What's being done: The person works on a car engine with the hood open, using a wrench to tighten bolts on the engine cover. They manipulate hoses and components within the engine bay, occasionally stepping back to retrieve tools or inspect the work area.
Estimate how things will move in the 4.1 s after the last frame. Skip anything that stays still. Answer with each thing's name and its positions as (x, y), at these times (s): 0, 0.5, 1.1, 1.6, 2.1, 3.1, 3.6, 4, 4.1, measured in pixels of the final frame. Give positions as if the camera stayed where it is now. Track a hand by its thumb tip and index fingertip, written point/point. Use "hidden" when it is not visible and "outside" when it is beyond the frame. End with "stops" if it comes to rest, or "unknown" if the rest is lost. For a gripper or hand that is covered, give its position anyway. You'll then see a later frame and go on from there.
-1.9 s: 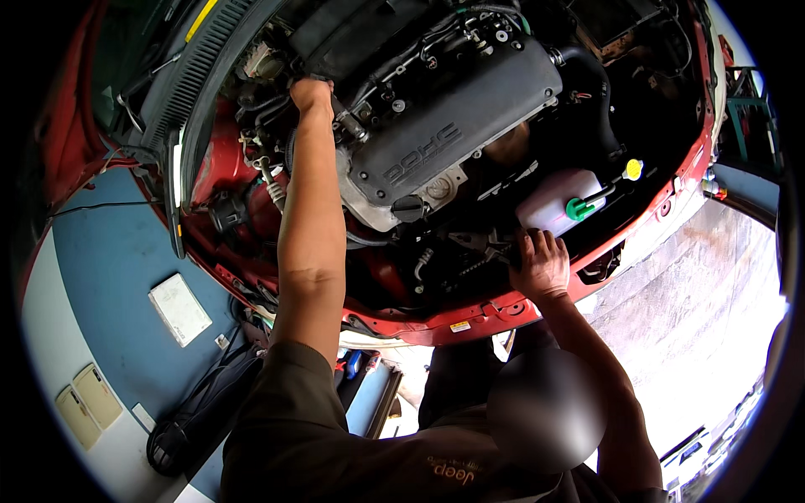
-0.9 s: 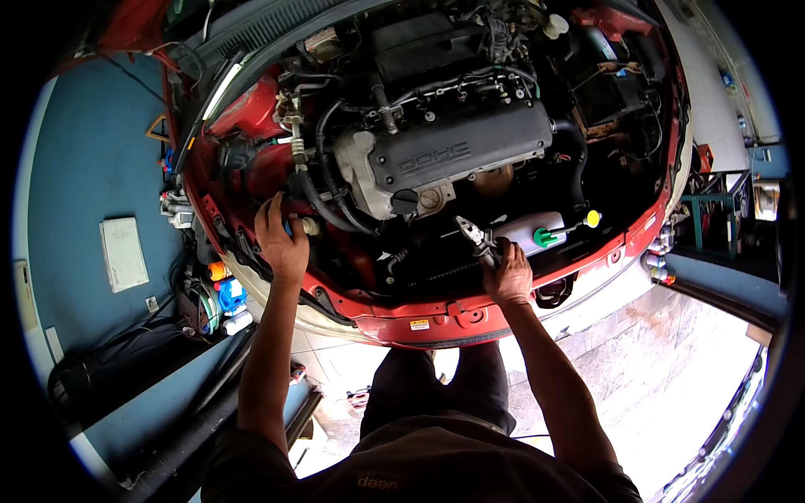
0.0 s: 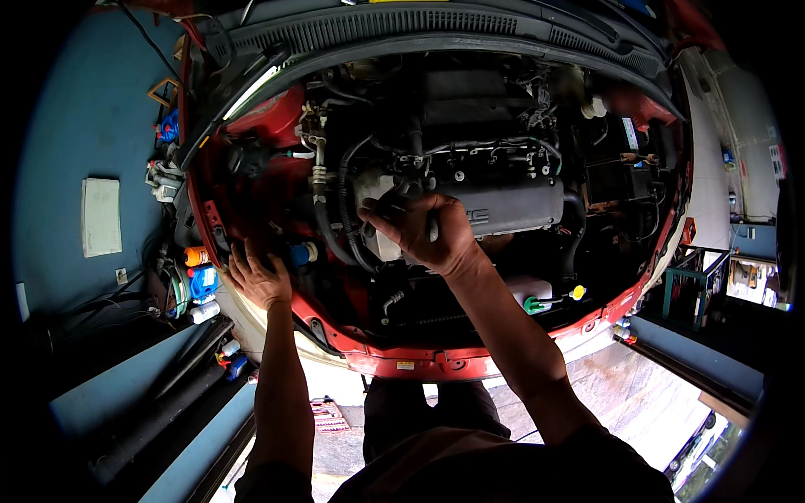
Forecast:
metal pliers with dark handles: (413, 191) (411, 184) (408, 187) (405, 186) (407, 185) (427, 193) (430, 205) (442, 201) (443, 201)
right hand: (412, 202)/(389, 186) (409, 199)/(386, 185) (410, 200)/(384, 191) (407, 203)/(380, 193) (407, 195)/(381, 185) (433, 186)/(416, 192) (439, 193)/(416, 197) (456, 190)/(427, 198) (456, 190)/(426, 200)

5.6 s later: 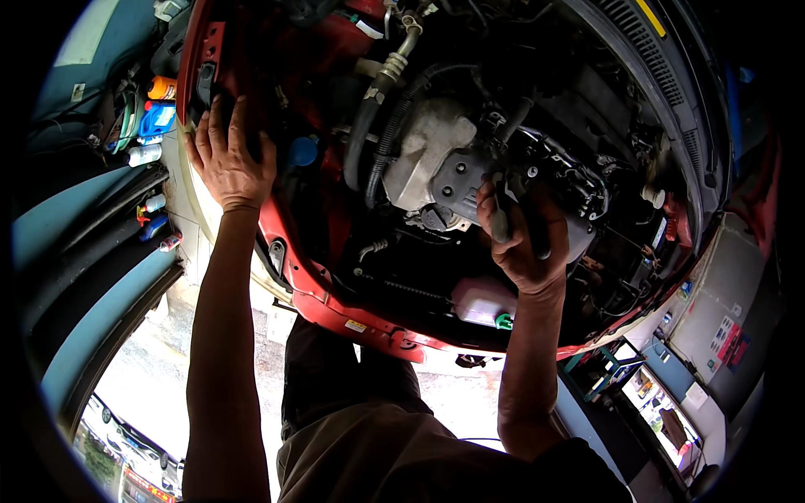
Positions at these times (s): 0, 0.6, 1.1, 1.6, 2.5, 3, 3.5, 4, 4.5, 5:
metal pliers with dark handles: (516, 186) (543, 237) (591, 183) (582, 167) hidden hidden hidden (591, 182) (590, 172) (590, 173)
left hand: (261, 132)/(242, 94) (259, 130)/(241, 93) (255, 126)/(238, 91) (253, 128)/(236, 93) (323, 134)/(341, 106) (482, 116)/(494, 90) (464, 129)/(478, 118) (470, 145)/(477, 122) (470, 152)/(477, 131) (471, 152)/(477, 130)
right hand: (540, 184)/(492, 177) (525, 267)/(521, 262) (566, 196)/(593, 203) (567, 181)/(591, 190) (576, 202)/(604, 202) (576, 203)/(601, 203) (575, 201)/(600, 203) (574, 198)/(602, 200) (572, 189)/(599, 193) (570, 192)/(597, 194)

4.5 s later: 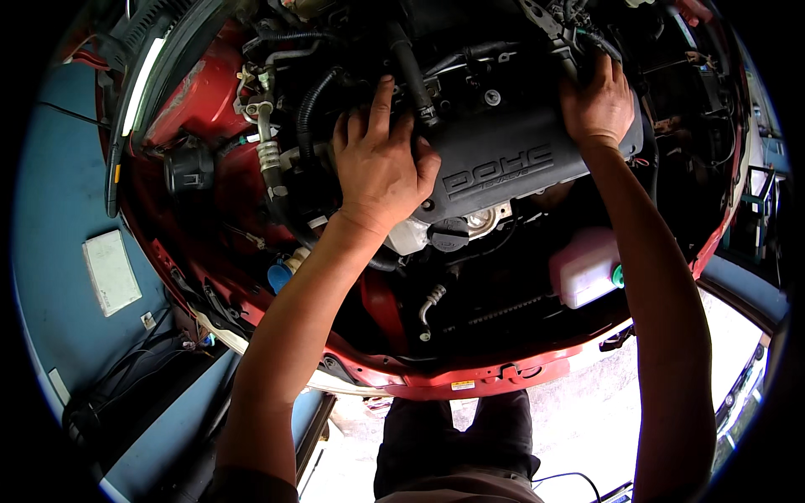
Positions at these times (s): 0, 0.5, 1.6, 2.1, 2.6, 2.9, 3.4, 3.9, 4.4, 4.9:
metal pliers with dark handles: (560, 36) (561, 38) (573, 38) (572, 43) (552, 53) (547, 56) (552, 53) (555, 41) hidden hidden
left hand: (418, 145)/(408, 119) (418, 145)/(407, 119) (361, 156)/(352, 132) (414, 114)/(373, 104) (420, 106)/(381, 114) (410, 116)/(379, 124) (407, 108)/(381, 111) (371, 71)/(371, 60) (373, 82)/(370, 76) (378, 100)/(368, 80)
right hand: (565, 72)/(590, 46) (567, 76)/(591, 50) (573, 77)/(603, 54) (574, 79)/(602, 58) (566, 92)/(591, 60) (560, 95)/(584, 63) (561, 90)/(584, 58) (565, 81)/(588, 55) (572, 80)/(598, 51) (575, 81)/(601, 51)

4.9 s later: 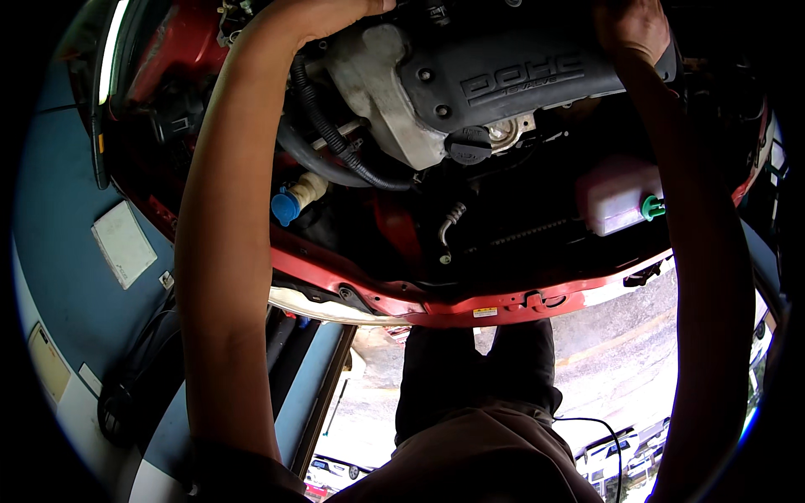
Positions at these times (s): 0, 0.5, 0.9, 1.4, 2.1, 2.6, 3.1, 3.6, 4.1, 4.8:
left hand: (377, 6)/outside (379, 8)/outside (384, 8)/outside (392, 9)/outside (392, 14)/outside (394, 20)/(377, 2) (369, 27)/(369, 4) (360, 37)/outside (376, 33)/outside (366, 23)/outside
right hand: outside outside outside outside (600, 2)/outside (586, 7)/outside outside outside outside (597, 4)/outside

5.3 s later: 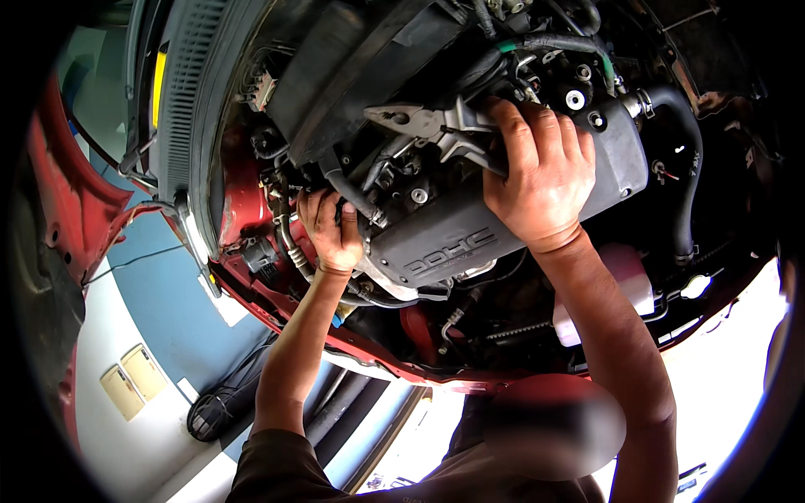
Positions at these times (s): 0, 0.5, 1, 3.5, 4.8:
metal pliers with dark handles: (438, 124) (436, 130) hidden (134, 279) hidden
left hand: (349, 202)/(342, 191) (350, 200)/(347, 187) (337, 189)/(344, 178) (362, 178)/(350, 170) (357, 168)/(340, 154)
right hand: (508, 155)/(496, 99) (506, 140)/(504, 90) (514, 141)/(525, 91) (214, 63)/(169, 52) (446, 211)/(436, 164)

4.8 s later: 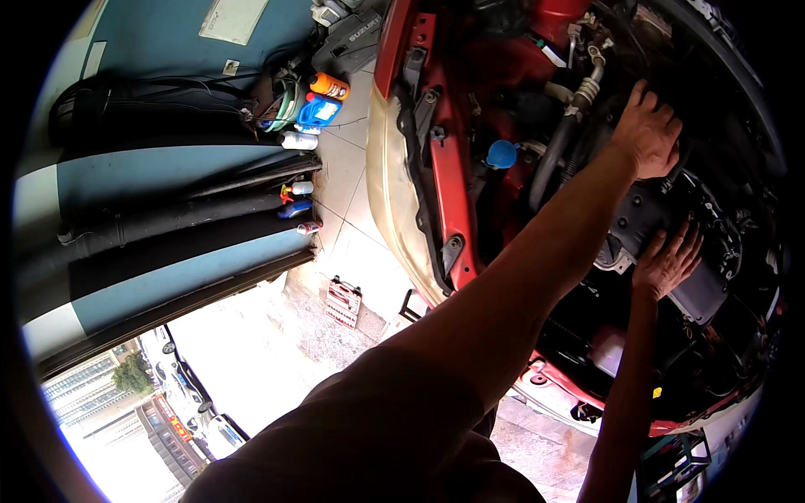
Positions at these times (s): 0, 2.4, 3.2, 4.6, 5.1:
thin metal socket extension bar: hidden (347, 266) (299, 315) (570, 233) hidden
left hand: (675, 150)/(671, 127) (345, 261)/(346, 261) (295, 316)/(297, 309) (582, 236)/(581, 232) (630, 145)/(631, 142)

